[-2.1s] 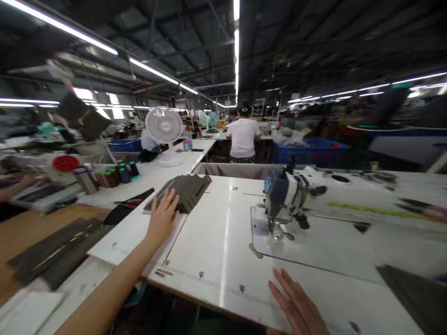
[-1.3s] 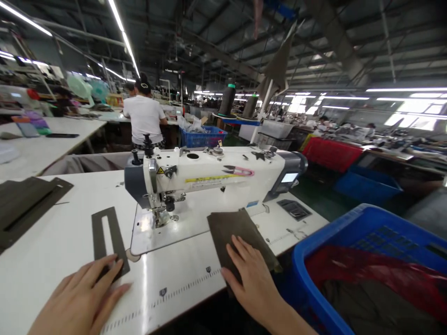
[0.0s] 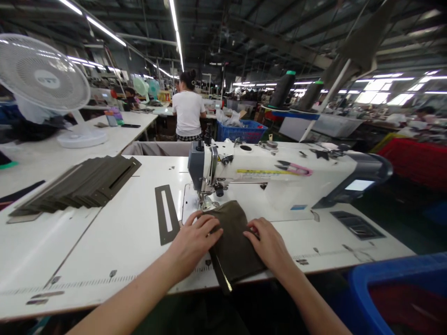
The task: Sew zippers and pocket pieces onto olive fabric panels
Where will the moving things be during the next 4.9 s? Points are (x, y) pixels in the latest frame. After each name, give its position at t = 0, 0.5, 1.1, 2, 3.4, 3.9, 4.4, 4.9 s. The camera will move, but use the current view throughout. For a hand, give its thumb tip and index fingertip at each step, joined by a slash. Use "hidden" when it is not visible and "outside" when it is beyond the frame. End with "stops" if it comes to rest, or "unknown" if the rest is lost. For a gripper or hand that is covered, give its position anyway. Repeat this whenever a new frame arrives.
olive fabric pocket with gold zipper: (233, 244) (279, 232) (239, 244) (249, 242) (243, 250) (242, 249) (237, 243) (239, 242)
olive slotted zipper facing strip: (166, 213) (166, 213) (166, 213) (166, 213) (166, 213) (166, 213) (172, 251) (174, 235)
left hand: (212, 239)/(223, 237) (244, 226)/(251, 232) (220, 240)/(218, 228) (228, 265)/(222, 217) (219, 252)/(219, 241) (221, 271)/(222, 253) (161, 302)/(179, 257) (162, 228)/(171, 221)
right hand: (247, 231)/(248, 231) (329, 219)/(319, 206) (254, 226)/(256, 230) (257, 215)/(259, 209) (228, 234)/(222, 219) (227, 235)/(218, 220) (223, 232)/(213, 217) (223, 231)/(216, 217)

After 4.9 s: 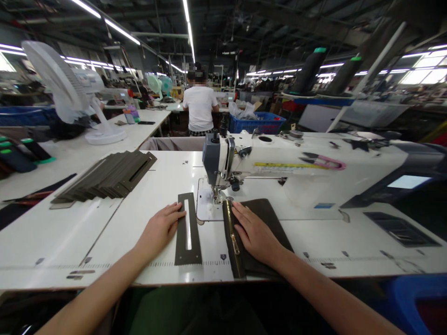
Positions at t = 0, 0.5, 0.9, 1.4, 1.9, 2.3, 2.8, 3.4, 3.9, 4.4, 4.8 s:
olive fabric pocket with gold zipper: (256, 237) (256, 244) (256, 244) (257, 232) (254, 240) (255, 241) (245, 226) (244, 224) (244, 225) (245, 213) (244, 217)
olive slotted zipper facing strip: (188, 227) (227, 247) (228, 249) (222, 239) (223, 242) (227, 246) (220, 233) (221, 233) (220, 231) (220, 217) (218, 217)
left hand: (177, 219)/(185, 213) (221, 227)/(228, 223) (221, 225)/(224, 226) (220, 226)/(225, 220) (222, 223)/(227, 220) (220, 224)/(230, 218) (214, 210)/(220, 207) (215, 206)/(221, 204) (217, 206)/(222, 204) (213, 203)/(220, 201) (209, 216)/(218, 208)
right hand: (237, 226)/(230, 211) (235, 234)/(225, 216) (235, 230)/(228, 212) (229, 226)/(223, 206) (234, 231)/(229, 210) (234, 234)/(223, 215) (226, 219)/(217, 203) (229, 218)/(219, 203) (226, 217)/(218, 202) (227, 219)/(219, 206) (225, 243)/(217, 241)

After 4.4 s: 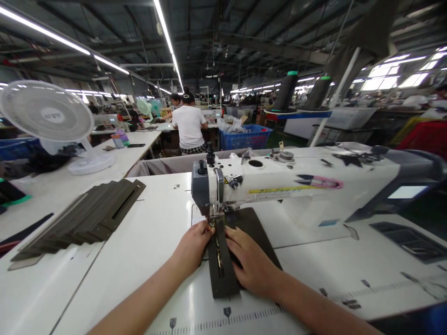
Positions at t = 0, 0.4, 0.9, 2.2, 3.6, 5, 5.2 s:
olive fabric pocket with gold zipper: (247, 247) (247, 252) (248, 250) (246, 229) (248, 230) (244, 223) (244, 224)
olive slotted zipper facing strip: (221, 252) (218, 254) (219, 247) (218, 229) stops
left hand: (211, 236)/(218, 233) (207, 254)/(217, 242) (210, 260)/(217, 249) (211, 239)/(219, 234) (219, 263)/(219, 264) (212, 243)/(218, 239) (212, 244)/(217, 243)
right hand: (228, 258)/(218, 240) (229, 296)/(219, 290) (225, 293)/(216, 286) (218, 245)/(218, 234) (227, 221)/(227, 225) (225, 251)/(220, 244) (226, 252)/(220, 247)

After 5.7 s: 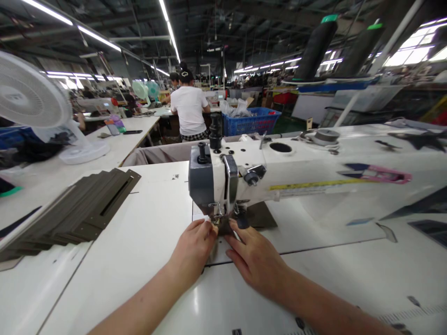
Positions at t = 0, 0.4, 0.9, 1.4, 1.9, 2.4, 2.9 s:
olive fabric pocket with gold zipper: (254, 216) (254, 217) (254, 216) (252, 216) (268, 254) (264, 249) (266, 265)
olive slotted zipper facing strip: (223, 223) (221, 224) (220, 224) (219, 223) (241, 224) (244, 229) (252, 231)
left hand: (216, 237)/(221, 233) (216, 234)/(220, 232) (215, 234)/(219, 233) (213, 230)/(213, 232) (243, 279)/(252, 272) (230, 258)/(223, 274) (216, 285)/(234, 267)
right hand: (232, 247)/(226, 239) (227, 229)/(221, 228) (227, 227)/(221, 227) (233, 227)/(229, 221) (258, 316)/(264, 326) (232, 265)/(217, 270) (215, 281)/(205, 284)

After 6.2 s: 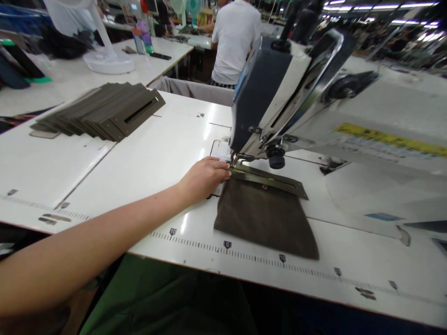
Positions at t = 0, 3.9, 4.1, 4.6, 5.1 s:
olive fabric pocket with gold zipper: (265, 212) (257, 191) (256, 189) (274, 183) (271, 195)
olive slotted zipper facing strip: (266, 181) (262, 184) (260, 177) (276, 171) (272, 175)
left hand: (229, 176)/(233, 177) (281, 249)/(306, 246) (297, 251)/(320, 245) (312, 242)/(335, 245) (230, 178)/(236, 178)

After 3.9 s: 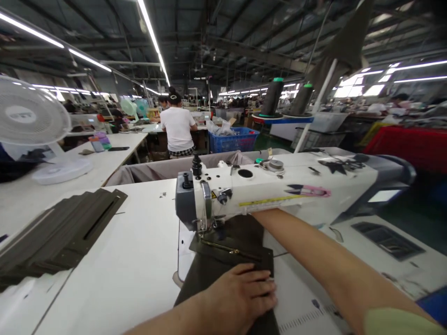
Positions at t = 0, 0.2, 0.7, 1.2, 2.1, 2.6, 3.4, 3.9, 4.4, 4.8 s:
olive fabric pocket with gold zipper: (229, 261) (231, 254) (236, 250) (240, 260) (239, 252) (241, 254) (241, 247) (236, 251) (208, 313) (208, 312)
olive slotted zipper facing strip: (230, 251) (230, 241) (234, 238) (234, 240) (235, 234) (238, 235) (235, 229) (234, 229) (225, 294) (227, 285)
left hand: (267, 321)/(283, 303) (284, 311)/(297, 291) (280, 299)/(294, 292) (203, 260)/(209, 255) (200, 254)/(205, 249) (202, 252)/(204, 251) (200, 246)/(201, 249) (198, 247)/(200, 248) (210, 289)/(218, 286) (207, 279)/(216, 267)

